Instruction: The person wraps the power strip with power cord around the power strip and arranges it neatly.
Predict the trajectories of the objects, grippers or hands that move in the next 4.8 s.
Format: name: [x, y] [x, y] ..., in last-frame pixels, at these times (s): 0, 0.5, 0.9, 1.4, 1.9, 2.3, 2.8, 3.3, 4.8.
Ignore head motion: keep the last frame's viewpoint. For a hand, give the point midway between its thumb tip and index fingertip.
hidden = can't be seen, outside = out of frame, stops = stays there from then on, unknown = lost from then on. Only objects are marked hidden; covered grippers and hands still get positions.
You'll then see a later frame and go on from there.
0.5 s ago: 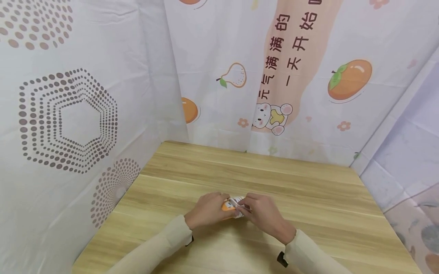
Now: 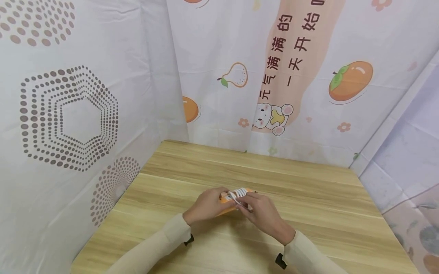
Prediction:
orange power strip with white cord: [235, 199] [236, 197] [236, 193] [234, 191] [235, 191] [234, 190] [234, 187] stops
left hand: [233, 200] [230, 193] [231, 191] [228, 192] [231, 192] [229, 190] [229, 185] stops
right hand: [234, 208] [238, 210] [240, 207] [239, 199] [245, 197] [242, 200] stops

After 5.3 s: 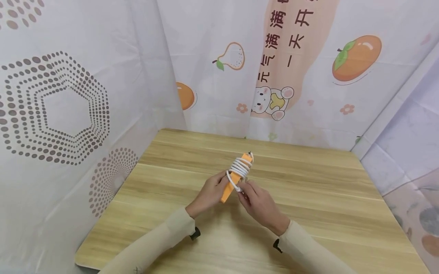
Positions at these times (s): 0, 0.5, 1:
left hand: [231, 173] [232, 178] [235, 189]

